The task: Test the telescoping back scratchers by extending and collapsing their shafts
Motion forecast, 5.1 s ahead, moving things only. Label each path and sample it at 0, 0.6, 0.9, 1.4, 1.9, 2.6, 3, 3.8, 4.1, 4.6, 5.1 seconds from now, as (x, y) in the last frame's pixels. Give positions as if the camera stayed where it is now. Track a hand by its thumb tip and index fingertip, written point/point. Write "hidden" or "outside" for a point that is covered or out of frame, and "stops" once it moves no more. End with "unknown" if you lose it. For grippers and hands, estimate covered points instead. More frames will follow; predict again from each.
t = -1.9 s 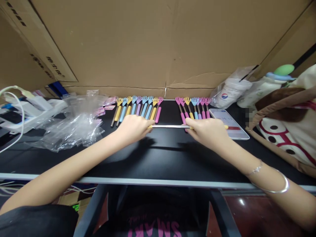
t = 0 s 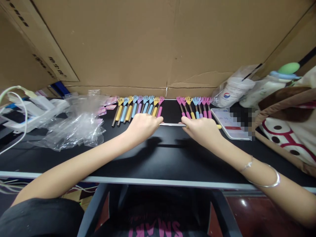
yellow telescoping back scratcher: (177, 124) (174, 117) (173, 119) (179, 125) (175, 118) (180, 129) (182, 124) (181, 132) (178, 131) (180, 123) (180, 123)
left hand: (156, 124)/(155, 126) (120, 113)/(116, 115) (122, 116)/(122, 117) (156, 123)/(154, 124) (122, 115)/(121, 118) (149, 126)/(148, 128) (132, 124)/(131, 124) (160, 131)/(153, 131) (141, 129)/(133, 130) (113, 123)/(107, 124) (134, 122)/(128, 122)
right hand: (183, 125)/(185, 125) (230, 118)/(237, 120) (220, 121)/(225, 122) (189, 125)/(192, 125) (224, 120)/(228, 123) (196, 129)/(199, 130) (214, 123)/(220, 126) (185, 132)/(190, 134) (202, 131)/(207, 134) (234, 125)/(242, 129) (209, 126)/(212, 128)

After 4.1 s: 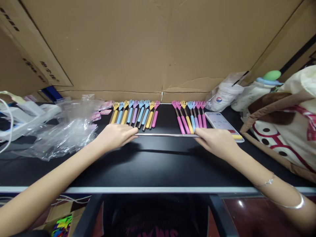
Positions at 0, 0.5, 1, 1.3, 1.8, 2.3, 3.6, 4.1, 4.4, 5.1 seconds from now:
yellow telescoping back scratcher: (174, 136) (175, 127) (175, 128) (174, 132) (174, 124) (175, 126) (174, 125) (174, 132) (169, 126) (166, 121)
left hand: (136, 134)/(129, 136) (107, 128)/(101, 130) (129, 127)/(123, 127) (157, 134)/(150, 133) (127, 125)/(120, 125) (129, 127)/(124, 127) (131, 124)/(124, 125) (161, 133)/(155, 133) (153, 127)/(148, 126) (147, 121)/(150, 118)
right hand: (197, 135)/(202, 138) (226, 128)/(234, 132) (203, 130)/(207, 132) (178, 133)/(181, 134) (208, 126)/(212, 128) (206, 128)/(210, 131) (203, 128)/(207, 131) (173, 132)/(178, 135) (182, 129)/(186, 129) (182, 128)/(178, 123)

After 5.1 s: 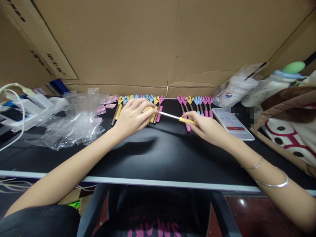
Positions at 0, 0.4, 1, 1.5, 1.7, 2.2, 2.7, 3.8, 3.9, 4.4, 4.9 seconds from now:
yellow telescoping back scratcher: (172, 116) (185, 110) (186, 111) (180, 113) stops
pink-claw telescoping back scratcher: (159, 109) (159, 109) (159, 109) (159, 109) (159, 109) (159, 109) (159, 109) (159, 109) (161, 112) (166, 119) (165, 121)
pink handle sleeve: (159, 115) (159, 115) (159, 115) (159, 115) (159, 115) (159, 115) (159, 115) (159, 115) (164, 114) (169, 114) (169, 114)
yellow-claw back scratcher with loose handle: (156, 105) (156, 105) (156, 105) (156, 105) (156, 105) (156, 105) (156, 105) (156, 105) (154, 109) (155, 113) (157, 113)
left hand: (152, 115)/(155, 112) (155, 130)/(161, 131) (153, 132)/(161, 133) (152, 132)/(160, 134) (154, 132)/(160, 134) (154, 132)/(160, 134) (157, 133)/(162, 133) (157, 129)/(161, 120) (158, 130)/(163, 122) (162, 136)/(169, 132) (153, 125)/(158, 119)
right hand: (188, 124)/(183, 118) (197, 117)/(191, 115) (195, 122)/(189, 113) (183, 123)/(181, 116) (178, 124)/(179, 118) (176, 117)/(179, 118) (178, 119)/(178, 111) (177, 118)/(175, 112) (176, 120)/(172, 113) (172, 126)/(168, 123) (172, 127)/(165, 123)

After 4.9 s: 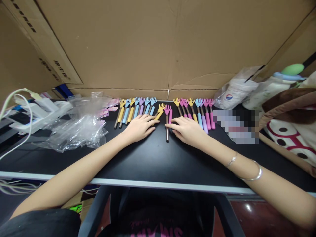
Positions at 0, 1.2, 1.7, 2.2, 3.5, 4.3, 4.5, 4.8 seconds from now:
pink-claw telescoping back scratcher: (167, 123) (170, 123) (168, 128) (169, 140) (166, 143) (161, 127) (156, 123) (156, 123)
pink handle sleeve: (171, 117) (173, 119) (171, 126) (178, 138) (175, 133) (189, 110) (198, 111) (197, 115)
left hand: (155, 127)/(159, 121) (158, 123)/(158, 115) (166, 126)/(167, 119) (167, 136)/(167, 130) (168, 146)/(167, 142) (163, 129)/(164, 126) (159, 124)/(163, 121) (159, 124)/(164, 120)
right hand: (173, 129)/(166, 125) (172, 132)/(169, 127) (169, 138)/(168, 139) (176, 129)/(173, 131) (171, 133)/(169, 130) (187, 110)/(182, 109) (193, 112)/(191, 105) (194, 116)/(190, 112)

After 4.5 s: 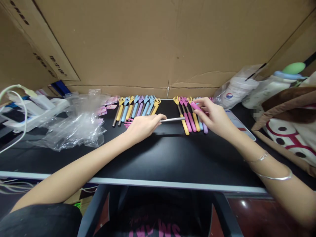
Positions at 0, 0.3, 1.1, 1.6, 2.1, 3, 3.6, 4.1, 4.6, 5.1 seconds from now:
pink handle sleeve: (199, 109) (198, 113) (195, 122) (193, 124) (192, 126) (191, 127) (191, 124) (190, 125) (190, 128) (191, 133)
left hand: (159, 123)/(162, 119) (159, 122)/(164, 118) (161, 123)/(161, 120) (161, 124)/(160, 121) (160, 124)/(160, 122) (161, 125)/(161, 121) (162, 126)/(162, 124) (162, 126)/(161, 125) (162, 126)/(159, 123) (164, 129)/(159, 126)
right hand: (194, 110)/(192, 104) (194, 114)/(190, 111) (189, 124)/(187, 123) (187, 126)/(185, 125) (187, 128)/(185, 126) (184, 128)/(182, 128) (186, 125)/(184, 123) (184, 127)/(182, 123) (183, 129)/(180, 129) (184, 135)/(184, 139)

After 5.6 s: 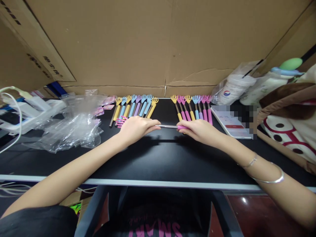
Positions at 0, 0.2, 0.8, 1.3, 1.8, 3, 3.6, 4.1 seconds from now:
pink handle sleeve: (187, 128) (186, 127) (186, 127) (186, 128) (188, 136) (185, 129) (184, 121) (182, 120)
left hand: (160, 128)/(158, 126) (160, 127)/(158, 126) (160, 128)/(158, 136) (159, 129)/(155, 129) (166, 133)/(162, 128) (163, 130)/(159, 133) (156, 125)/(155, 130) (154, 121)/(155, 119)
right hand: (179, 130)/(180, 131) (179, 129)/(179, 127) (179, 128)/(180, 125) (178, 130)/(179, 126) (181, 136)/(181, 143) (177, 130)/(178, 128) (186, 123)/(186, 123) (183, 122)/(182, 123)

